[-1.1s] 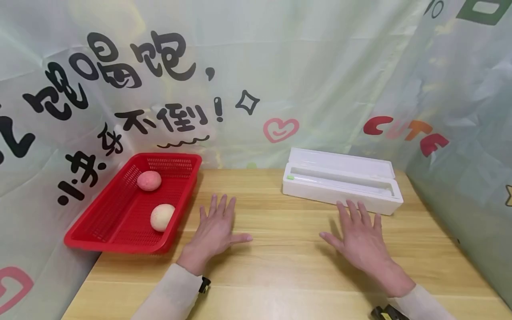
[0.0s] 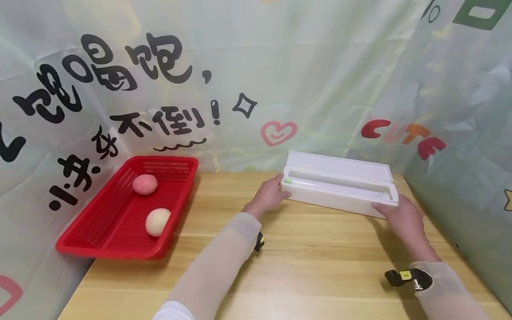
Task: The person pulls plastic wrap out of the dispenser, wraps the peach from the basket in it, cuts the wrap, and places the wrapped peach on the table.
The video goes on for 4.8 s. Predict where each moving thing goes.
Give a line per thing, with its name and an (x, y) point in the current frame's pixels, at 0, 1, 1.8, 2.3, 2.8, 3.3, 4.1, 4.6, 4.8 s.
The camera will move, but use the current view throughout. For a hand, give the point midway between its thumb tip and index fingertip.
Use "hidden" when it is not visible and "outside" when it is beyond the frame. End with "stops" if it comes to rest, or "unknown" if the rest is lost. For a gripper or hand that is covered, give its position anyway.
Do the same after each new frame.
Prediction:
white plastic wrap dispenser: (340, 186) (300, 186) (276, 183) stops
left hand: (291, 182) (252, 187) (231, 185) (228, 183) (231, 179) (235, 179) (236, 179) (244, 177) (248, 183)
right hand: (389, 201) (348, 191) (324, 186) (319, 184) (325, 177) (312, 179) (315, 165) (314, 161) (314, 160)

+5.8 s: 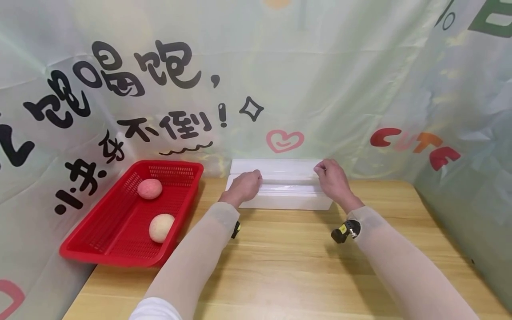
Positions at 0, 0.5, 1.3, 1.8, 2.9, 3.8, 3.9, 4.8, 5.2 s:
clear plastic wrap sheet: (286, 180) (287, 180) (284, 181) (280, 181) (281, 177) (281, 169) (281, 169) (281, 165) (281, 163)
left hand: (264, 182) (265, 176) (253, 183) (241, 178) (241, 163) (239, 149) (239, 147) (234, 138) (233, 135)
right hand: (321, 168) (325, 171) (326, 168) (328, 168) (331, 164) (334, 148) (335, 146) (337, 133) (341, 130)

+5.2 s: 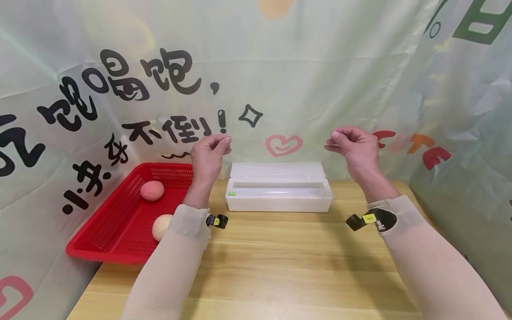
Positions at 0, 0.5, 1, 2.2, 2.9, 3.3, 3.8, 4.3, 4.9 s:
clear plastic wrap sheet: (279, 164) (280, 162) (281, 162) (286, 165) (299, 208) (298, 230) (284, 247) (284, 251) (285, 253)
left hand: (233, 137) (233, 131) (234, 131) (236, 150) (265, 260) (262, 295) (235, 305) (235, 307) (233, 318)
right hand: (336, 132) (341, 127) (346, 125) (367, 130) (393, 193) (388, 241) (359, 305) (354, 314) outside

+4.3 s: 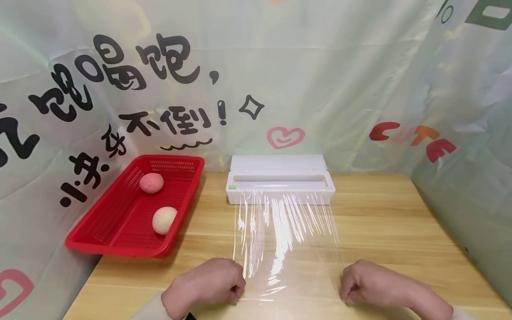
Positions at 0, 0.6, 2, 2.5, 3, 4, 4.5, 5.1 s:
left hand: (236, 300) (234, 312) (253, 244) (252, 239) (249, 236) (168, 210) unknown
right hand: (355, 307) (356, 317) (325, 237) (326, 232) (323, 234) stops

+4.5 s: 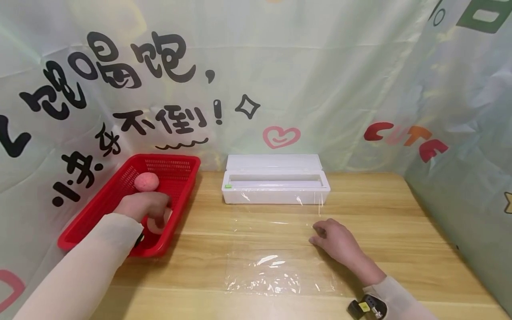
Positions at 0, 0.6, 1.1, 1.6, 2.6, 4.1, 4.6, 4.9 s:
pink and cream peach: (161, 220) (161, 220) (157, 204) (168, 190) (223, 196) (282, 261) stops

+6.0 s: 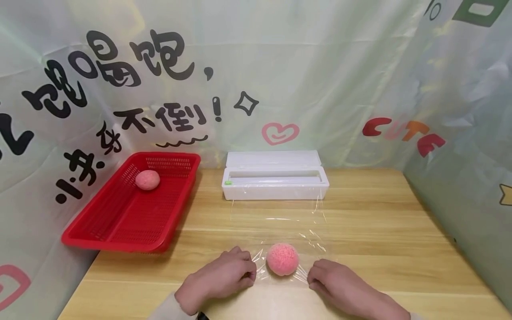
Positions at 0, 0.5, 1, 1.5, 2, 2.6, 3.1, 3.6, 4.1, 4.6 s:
clear plastic wrap sheet: (279, 237) (279, 235) (280, 231) (279, 223) (281, 219) (284, 216) (284, 214) (282, 212) (278, 207) (278, 206)
pink and cream peach: (282, 260) (282, 260) (284, 259) (282, 253) (280, 242) (279, 238) (278, 236) (278, 233) (279, 231) (279, 228)
left hand: (255, 285) (271, 272) (291, 261) (290, 251) (286, 239) (284, 233) (284, 231) (273, 221) (282, 237) (282, 229)
right hand: (315, 288) (316, 282) (316, 279) (316, 264) (315, 245) (335, 217) (285, 244) (285, 238) (284, 233) (285, 230)

